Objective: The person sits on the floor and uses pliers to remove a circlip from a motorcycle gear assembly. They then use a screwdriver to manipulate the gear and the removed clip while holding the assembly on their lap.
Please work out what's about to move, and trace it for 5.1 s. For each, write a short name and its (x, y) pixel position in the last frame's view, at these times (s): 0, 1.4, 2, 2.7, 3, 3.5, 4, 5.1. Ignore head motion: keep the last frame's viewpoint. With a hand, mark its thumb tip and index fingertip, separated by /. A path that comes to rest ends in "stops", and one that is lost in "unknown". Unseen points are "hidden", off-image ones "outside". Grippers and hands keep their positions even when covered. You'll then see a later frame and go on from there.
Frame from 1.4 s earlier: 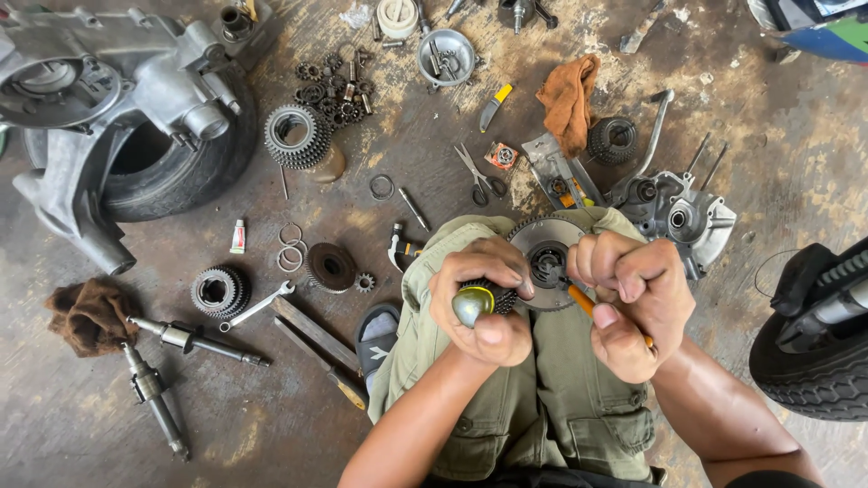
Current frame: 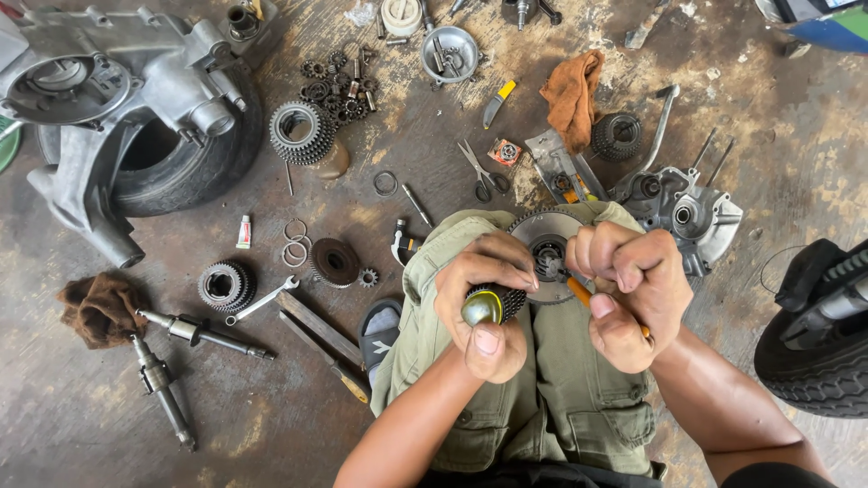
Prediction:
screwdriver with black and yellow handle: (494, 302) (466, 268) (415, 309) (418, 313) (421, 311) (421, 312) (414, 304) (409, 314)
orange-handled circlip pliers: (580, 286) (566, 280) (586, 290) (585, 294) (580, 291) (550, 295) (565, 276) (553, 300)
large round steel gear assembly: (549, 259) (533, 260) (536, 267) (538, 264) (538, 262) (520, 269) stops
left hand: (488, 326)/(528, 284) (430, 290)/(500, 254) (354, 345)/(431, 287) (347, 339)/(439, 293) (348, 342)/(443, 294) (363, 339)/(452, 294) (371, 326)/(437, 286) (369, 335)/(438, 295)
right hand: (593, 301)/(623, 289) (579, 295)/(607, 283) (612, 319)/(635, 261) (602, 351)/(626, 259) (588, 348)/(615, 260) (558, 321)/(577, 285) (576, 298)/(596, 204) (576, 343)/(593, 290)

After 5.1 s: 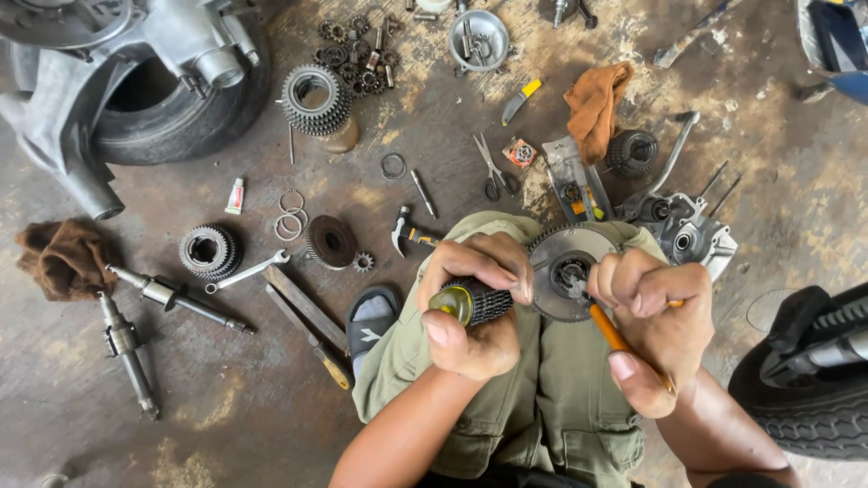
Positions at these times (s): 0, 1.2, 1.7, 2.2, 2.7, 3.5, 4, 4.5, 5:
screwdriver with black and yellow handle: (475, 301) (537, 324) (552, 330) (515, 300) (479, 267) (452, 323) (456, 321) (459, 326) (499, 324)
orange-handled circlip pliers: (602, 309) (610, 318) (611, 323) (613, 323) (613, 320) (610, 318) (608, 321) (609, 311) (608, 304)
left hand: (435, 317)/(502, 285) (534, 342)/(568, 312) (551, 352)/(577, 306) (478, 321)/(536, 281) (427, 276)/(498, 255) (394, 350)/(471, 302) (403, 346)/(476, 303) (407, 349)/(480, 308) (464, 348)/(524, 303)
right hand: (620, 357)/(650, 306) (626, 347)/(656, 319) (624, 356)/(654, 329) (628, 353)/(663, 333) (629, 351)/(669, 329) (613, 368)/(654, 307) (618, 380)/(655, 319) (625, 332)/(657, 301) (628, 319)/(666, 300)

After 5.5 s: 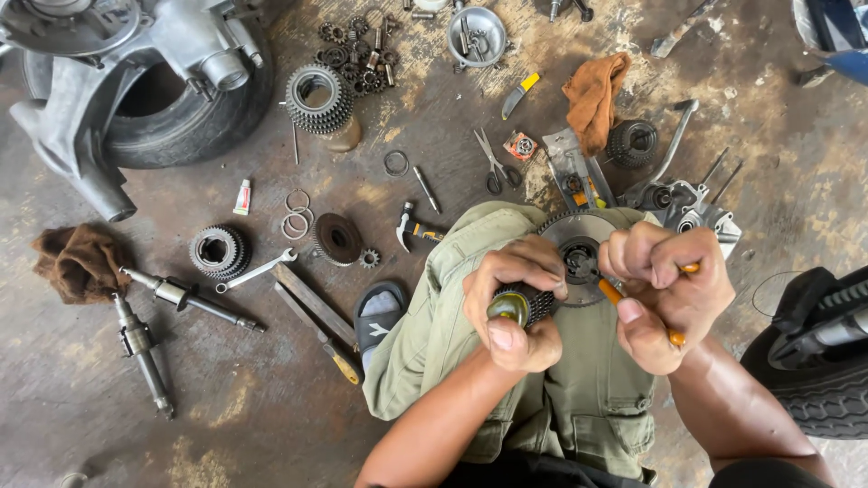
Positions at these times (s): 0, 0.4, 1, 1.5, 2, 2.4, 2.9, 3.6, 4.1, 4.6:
screwdriver with black and yellow handle: (519, 306) (571, 319) (563, 303) (511, 261) (503, 258) (491, 269) (499, 267) (508, 296) (655, 262) (535, 228)
orange-handled circlip pliers: (613, 287) (619, 294) (626, 303) (656, 306) (677, 290) (615, 289) (662, 272) (809, 281) (762, 227) (721, 273)
left hand: (504, 316)/(545, 285) (584, 338)/(599, 295) (557, 338)/(596, 279) (480, 272)/(530, 246) (455, 276)/(521, 243) (435, 288)/(506, 255) (438, 286)/(505, 257) (434, 337)/(518, 278) (693, 270)/(702, 245) (544, 216)/(538, 209)
right hand: (627, 298)/(666, 276) (630, 302)/(662, 281) (628, 324)/(664, 312) (685, 340)/(729, 304) (686, 323)/(760, 288) (584, 273)/(595, 257) (667, 245)/(658, 230) (797, 338)/outside (788, 303)/(839, 144) (784, 310)/(802, 206)

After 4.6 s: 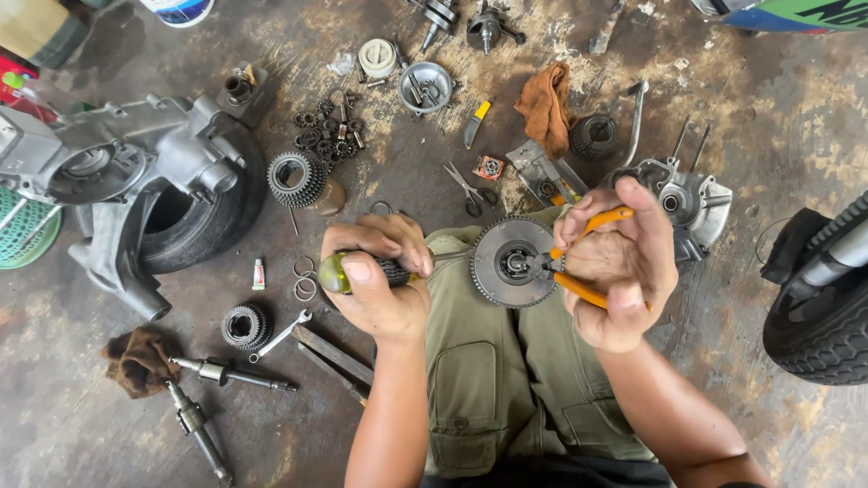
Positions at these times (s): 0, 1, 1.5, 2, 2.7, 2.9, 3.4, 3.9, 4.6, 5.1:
screwdriver with black and yellow handle: (369, 271) (373, 280) (374, 303) (413, 303) (468, 304) (442, 301) (414, 289) (408, 294) stops
orange-handled circlip pliers: (576, 260) (542, 272) (525, 286) (522, 283) (527, 294) (520, 289) stops
left hand: (355, 265)/(384, 251) (345, 271)/(391, 267) (372, 295)/(416, 291) (434, 286)/(457, 289) (484, 329)/(498, 282) (445, 324)/(477, 278) (381, 304)/(440, 277) (379, 315)/(436, 281) stops
right hand: (629, 281)/(628, 184) (568, 316)/(550, 230) (540, 312)/(559, 286) (535, 299)/(558, 282) (529, 303)/(550, 287) (528, 304)/(549, 288) (529, 301)/(556, 283) (529, 305)/(557, 284) (533, 307)/(561, 284) (534, 304)/(556, 272)

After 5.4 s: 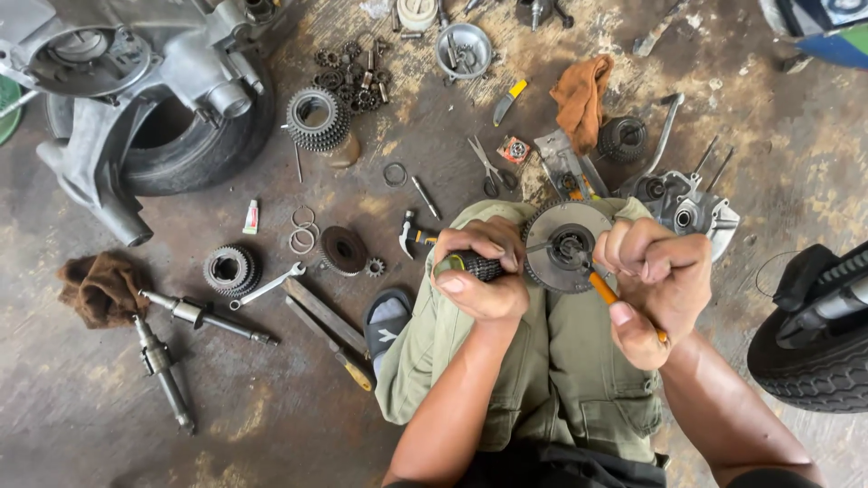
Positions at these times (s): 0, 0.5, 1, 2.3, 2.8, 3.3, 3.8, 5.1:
screwdriver with black and yellow handle: (473, 266) (468, 264) (485, 261) (464, 281) (510, 286) (531, 308) (494, 288) (498, 289)
orange-handled circlip pliers: (605, 282) (606, 283) (606, 290) (579, 275) (581, 278) (580, 283) (599, 281) (696, 184)
large round steel gear assembly: (570, 247) (569, 246) (567, 252) (551, 247) (559, 248) (556, 243) (562, 245) (572, 245)
left hand: (448, 282)/(491, 252) (436, 277)/(484, 251) (447, 264)/(504, 252) (436, 308)/(496, 272) (518, 311)/(546, 269) (528, 358)/(561, 286) (464, 329)/(519, 274) (457, 335)/(510, 274)
right hand: (617, 302)/(654, 273) (619, 305)/(657, 276) (614, 319)/(655, 293) (586, 293)/(621, 275) (586, 295)/(618, 283) (582, 296)/(608, 289) (606, 301)/(640, 283) (733, 178)/(758, 165)

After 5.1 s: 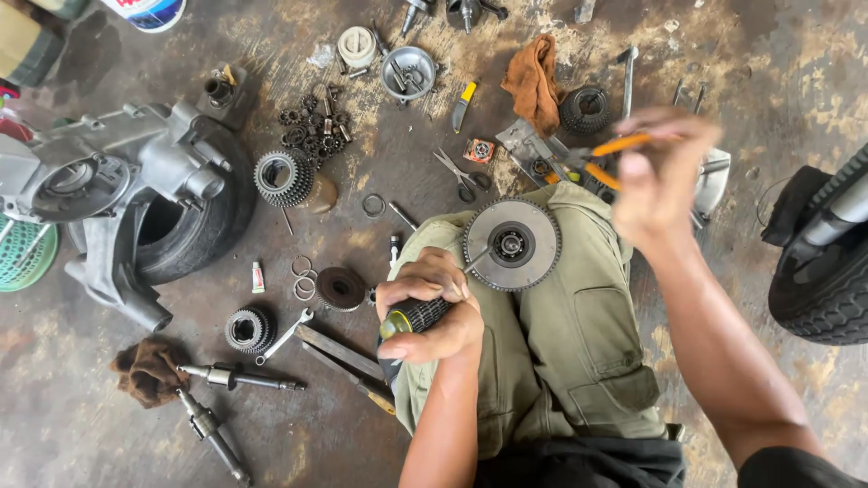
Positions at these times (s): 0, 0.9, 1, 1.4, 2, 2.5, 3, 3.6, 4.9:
orange-handled circlip pliers: (604, 160) (592, 244) (588, 250) (568, 254) (550, 283) (546, 300) (540, 309) (550, 307) (534, 303)
right hand: (634, 145)/(655, 126) (626, 267)/(682, 232) (629, 261)/(678, 236) (589, 276)/(639, 241) (569, 311)/(604, 282) (562, 338)/(598, 345) (547, 370)/(603, 353) (545, 341)/(584, 293) (532, 333)/(552, 276)

